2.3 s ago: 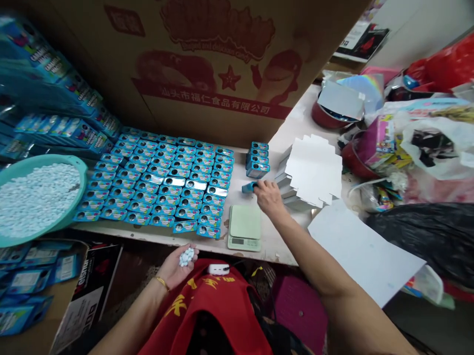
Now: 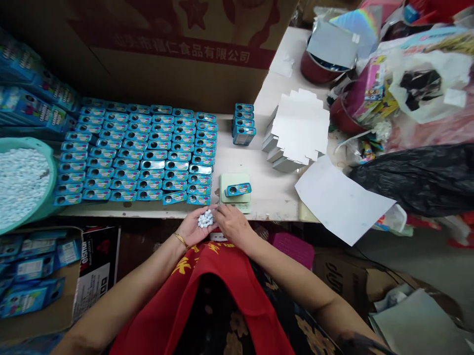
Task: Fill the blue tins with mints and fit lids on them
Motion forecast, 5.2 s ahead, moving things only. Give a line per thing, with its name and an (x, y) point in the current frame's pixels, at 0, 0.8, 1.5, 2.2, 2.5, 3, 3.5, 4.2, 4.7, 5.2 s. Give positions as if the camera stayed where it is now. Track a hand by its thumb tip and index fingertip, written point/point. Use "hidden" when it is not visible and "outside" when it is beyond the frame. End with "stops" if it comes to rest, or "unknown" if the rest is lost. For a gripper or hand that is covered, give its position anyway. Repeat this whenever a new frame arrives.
handful of white mints: (205, 219) (184, 221) (175, 217) (183, 229) (188, 231) (200, 229) (213, 222) (242, 205) (220, 226) (206, 232)
blue mint tin: (238, 189) (238, 189) (232, 164) (226, 145) stops
blue mint tin: (244, 135) (244, 135) (244, 135) (243, 135) (241, 140) (238, 185) (239, 185) (239, 185) (261, 181) (264, 182)
left hand: (208, 208)/(215, 205) (185, 212)/(189, 208) (174, 209)/(179, 204) (181, 220)/(184, 213) (187, 222)/(191, 217) (203, 218)/(205, 220) (215, 212)/(217, 210) (246, 197)/(245, 198) (223, 217)/(225, 215) (208, 223)/(210, 219)
right hand: (216, 219)/(213, 215) (253, 196)/(257, 179) (236, 169)/(234, 158) (248, 135)/(248, 127) (247, 143)/(247, 135) (245, 192)/(243, 180) (259, 204)/(255, 198) (279, 202)/(274, 194) (270, 187)/(269, 171) (270, 191)/(272, 174)

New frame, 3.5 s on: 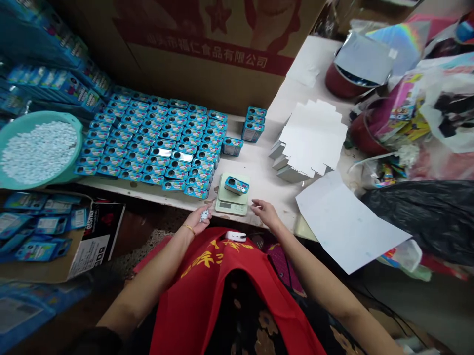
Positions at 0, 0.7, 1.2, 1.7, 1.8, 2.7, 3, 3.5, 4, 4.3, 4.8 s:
handful of white mints: (205, 215) (236, 204) (210, 220) (196, 222) (196, 222) (190, 225) (202, 216) (208, 211) (209, 213) (222, 207) (229, 193)
blue mint tin: (237, 185) (237, 185) (260, 185) (263, 186) (263, 187) (229, 156) stops
blue mint tin: (253, 130) (253, 130) (253, 130) (253, 130) (253, 130) (251, 128) (261, 159) (264, 183) (264, 183) (264, 183) (255, 183)
left hand: (209, 207)/(211, 204) (241, 197)/(241, 198) (214, 212)/(217, 210) (200, 215)/(203, 212) (199, 213)/(202, 211) (192, 216)/(194, 213) (204, 208)/(207, 207) (211, 204)/(215, 201) (210, 205)/(216, 200) (221, 199)/(227, 196) (229, 184)/(234, 183)
right hand: (253, 207)/(251, 201) (275, 209)/(272, 201) (266, 192)/(269, 176) (266, 196)/(271, 179) (268, 193)/(269, 181) (253, 129)/(250, 129) (267, 162)/(263, 159) (281, 185)/(280, 178) (276, 188)/(280, 173) (252, 199)/(248, 187) (262, 189)/(259, 178)

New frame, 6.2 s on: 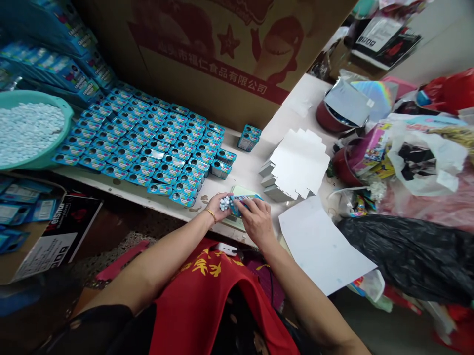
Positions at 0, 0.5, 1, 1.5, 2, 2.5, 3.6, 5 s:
handful of white mints: (225, 203) (209, 210) (198, 226) (203, 225) (204, 231) (207, 229) (220, 206) (200, 222)
left hand: (228, 194)/(232, 193) (212, 201)/(215, 200) (201, 218)/(206, 215) (205, 217)/(211, 215) (211, 223)/(215, 222) (211, 219)/(215, 220) (223, 198)/(225, 198) (203, 214)/(207, 213)
right hand: (245, 213)/(236, 202) (251, 208)/(258, 199) (285, 220)/(286, 213) (270, 221)/(268, 215) (213, 235)/(211, 234) (244, 223)/(247, 212) (247, 216)/(244, 203) (266, 214)/(269, 205)

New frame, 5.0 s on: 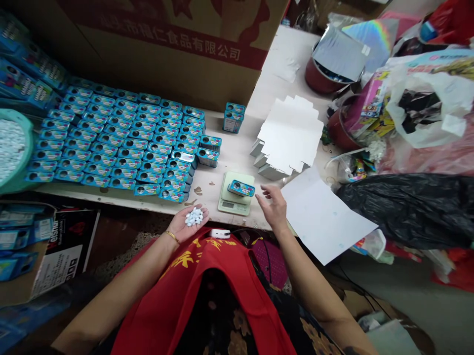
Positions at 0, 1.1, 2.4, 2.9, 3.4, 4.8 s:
handful of white mints: (194, 216) (212, 199) (188, 217) (185, 218) (170, 221) (181, 216)
blue mint tin: (241, 188) (234, 196) (244, 189) (244, 189) (205, 174) (205, 166)
blue mint tin: (233, 120) (233, 120) (233, 120) (233, 120) (233, 120) (235, 189)
left hand: (196, 208)/(200, 205) (213, 190)/(217, 189) (189, 208)/(193, 206) (186, 209)/(190, 207) (170, 211)/(175, 208) (182, 207)/(187, 204)
right hand: (259, 196)/(261, 186) (240, 206)/(235, 191) (279, 193)/(279, 188) (252, 198)/(260, 180) (211, 180)/(210, 169) (240, 195)/(234, 194)

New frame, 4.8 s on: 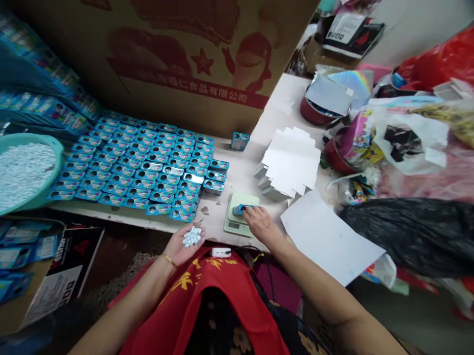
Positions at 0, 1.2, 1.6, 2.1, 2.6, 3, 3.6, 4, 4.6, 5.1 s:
handful of white mints: (192, 236) (200, 241) (210, 244) (213, 226) (221, 219) (222, 219) (224, 221) (208, 228) (196, 240) (197, 239)
blue mint tin: (243, 210) (249, 211) (249, 211) (242, 213) (239, 219) (241, 218) (244, 220) (249, 214) stops
left hand: (193, 227)/(198, 224) (202, 232)/(206, 229) (213, 234)/(218, 232) (216, 217)/(219, 216) (221, 209)/(226, 209) (224, 209)/(227, 210) (225, 210)/(229, 211) (210, 219)/(213, 219) (198, 231)/(202, 226) (199, 231)/(202, 228)
right hand: (249, 216)/(243, 215) (263, 223)/(264, 212) (234, 252)/(232, 253) (248, 219)/(247, 208) (246, 226)/(238, 216) (248, 227)/(240, 216) (252, 228)/(248, 214) (252, 220)/(255, 209) (280, 218)/(285, 207) (257, 223)/(264, 206)

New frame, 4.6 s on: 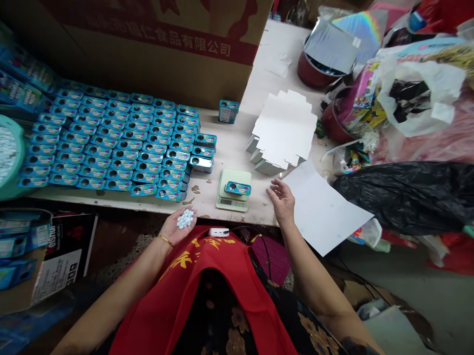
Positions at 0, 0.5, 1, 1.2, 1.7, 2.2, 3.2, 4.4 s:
handful of white mints: (185, 219) (186, 218) (176, 219) (172, 218) (162, 229) (175, 219) (182, 223) (198, 210)
blue mint tin: (238, 188) (238, 189) (219, 181) (197, 175) stops
blue mint tin: (228, 111) (228, 111) (228, 111) (228, 111) (224, 111) (230, 177) (233, 189) (233, 189)
left hand: (186, 210)/(190, 205) (187, 210)/(190, 207) (177, 210)/(180, 207) (173, 210)/(176, 207) (162, 221)/(164, 217) (175, 208)/(179, 208) (184, 214)/(187, 211) (204, 200)/(207, 198)
right hand: (269, 191)/(275, 180) (245, 198)/(252, 179) (220, 187)/(219, 176) (200, 182)/(198, 171) (227, 111)/(226, 99) (235, 180)/(232, 168) (248, 199)/(252, 185) (206, 213)/(201, 210)

